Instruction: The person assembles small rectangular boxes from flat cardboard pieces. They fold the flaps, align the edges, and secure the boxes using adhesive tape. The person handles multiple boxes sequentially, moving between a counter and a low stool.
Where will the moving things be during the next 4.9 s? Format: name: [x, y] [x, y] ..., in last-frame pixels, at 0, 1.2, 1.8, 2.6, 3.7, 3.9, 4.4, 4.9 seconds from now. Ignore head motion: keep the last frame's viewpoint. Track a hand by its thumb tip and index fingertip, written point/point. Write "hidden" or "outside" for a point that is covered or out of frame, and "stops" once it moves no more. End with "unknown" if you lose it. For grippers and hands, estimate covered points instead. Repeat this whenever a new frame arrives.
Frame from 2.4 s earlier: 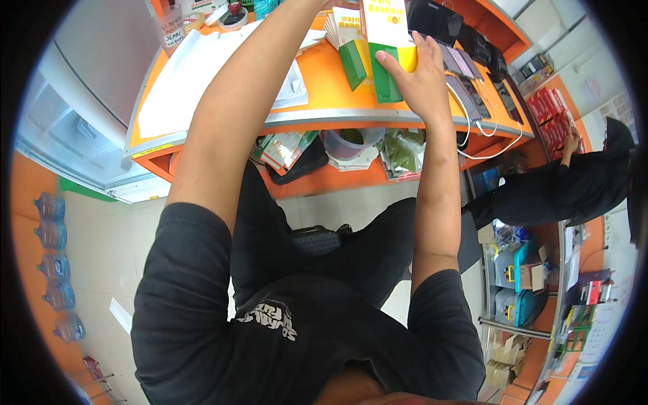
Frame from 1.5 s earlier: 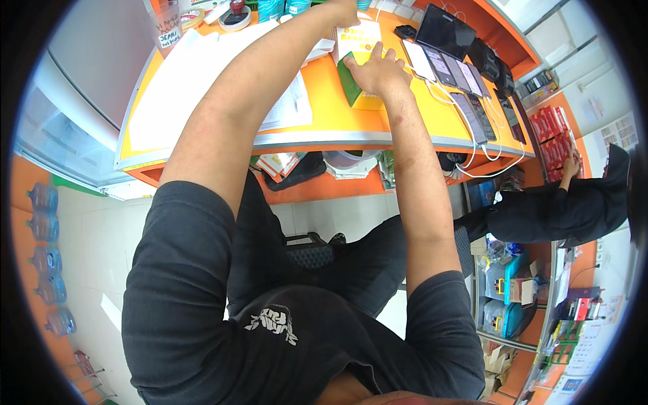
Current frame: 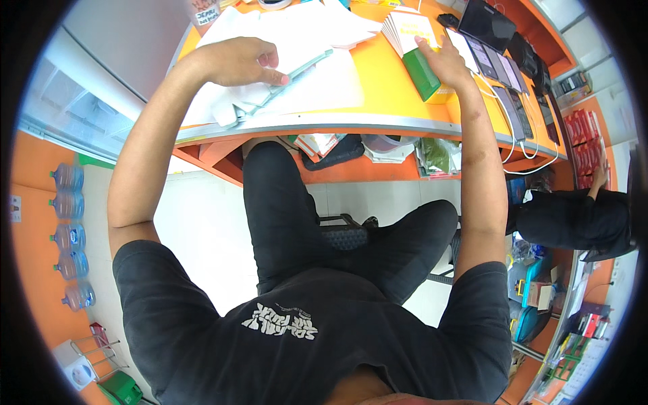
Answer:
printed cardboard clamshell box blank: [278, 66] [251, 41] [418, 155] [387, 213] [379, 174] [384, 171] [387, 185] [382, 179]
left hand: [287, 83]/[266, 62] [215, 21]/[210, 10] [372, 94]/[354, 78] [378, 199]/[376, 190] [364, 173]/[364, 164] [368, 167]/[368, 163] [373, 178]/[373, 171] [376, 188]/[376, 179]
right hand: [414, 41]/[441, 35] outside [441, 139]/[453, 133] [393, 204]/[397, 201] [359, 199]/[376, 189] [368, 194]/[381, 187] [389, 188]/[391, 181] [386, 191]/[389, 182]

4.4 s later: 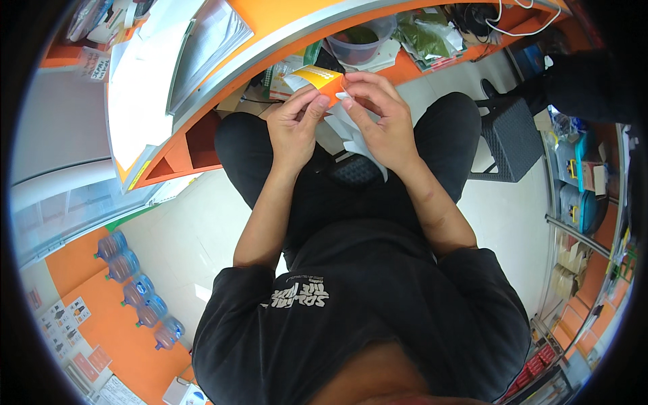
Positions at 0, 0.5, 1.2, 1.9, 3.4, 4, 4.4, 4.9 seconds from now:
printed cardboard clamshell box blank: [332, 101] [324, 97] [326, 87] [339, 102] [335, 135] [320, 109] [299, 114] [289, 114]
left hand: [325, 100]/[325, 91] [338, 108]/[336, 98] [341, 96]/[335, 84] [350, 111]/[348, 104] [315, 115]/[330, 104] [324, 97]/[320, 92] [343, 111]/[336, 100] [342, 118]/[336, 107]
right hand: [347, 103]/[347, 92] [348, 107]/[347, 95] [344, 109]/[358, 105] [363, 103]/[363, 100] [360, 120]/[365, 92] [357, 108]/[363, 98] [354, 108]/[352, 100] [350, 116]/[351, 105]

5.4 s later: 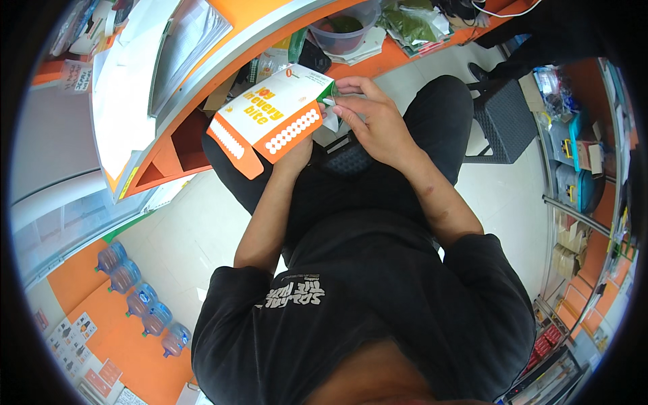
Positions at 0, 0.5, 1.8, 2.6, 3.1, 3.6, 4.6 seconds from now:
printed cardboard clamshell box blank: [277, 113] [279, 126] [324, 116] [322, 126] [306, 121] [345, 115] [324, 100]
left hand: [316, 116]/[317, 107] [315, 119]/[310, 108] [310, 92]/[310, 85] [314, 99]/[316, 90] [312, 96]/[313, 87] [348, 154]/[353, 129] [282, 95]/[280, 105]
right hand: [340, 110]/[335, 102] [334, 108]/[328, 99] [341, 91]/[339, 80] [329, 99]/[326, 85] [329, 102]/[321, 90] [355, 67]/[358, 63] [316, 113]/[315, 103]

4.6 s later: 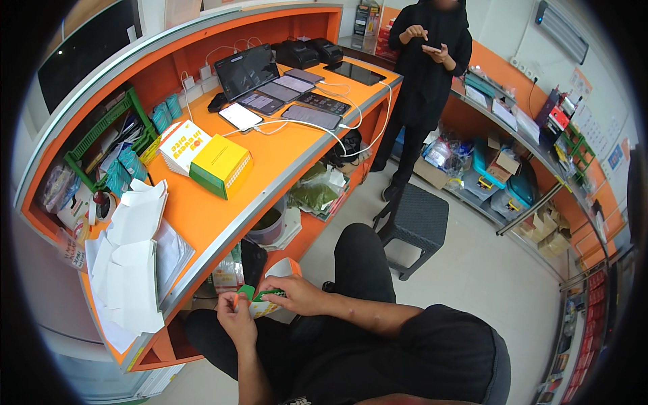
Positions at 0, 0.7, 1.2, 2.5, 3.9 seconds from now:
printed cardboard clamshell box blank: [268, 289] [272, 271] [273, 282] [279, 304] [305, 302]
left hand: [240, 292]/[240, 299] [257, 296]/[260, 294] [262, 305]/[263, 300] [243, 281]/[248, 279] [277, 282]/[286, 290]
right hand: [266, 299]/[263, 292] [267, 296]/[265, 293] [269, 304]/[269, 294] [290, 249]/[288, 243] [297, 245]/[301, 264]

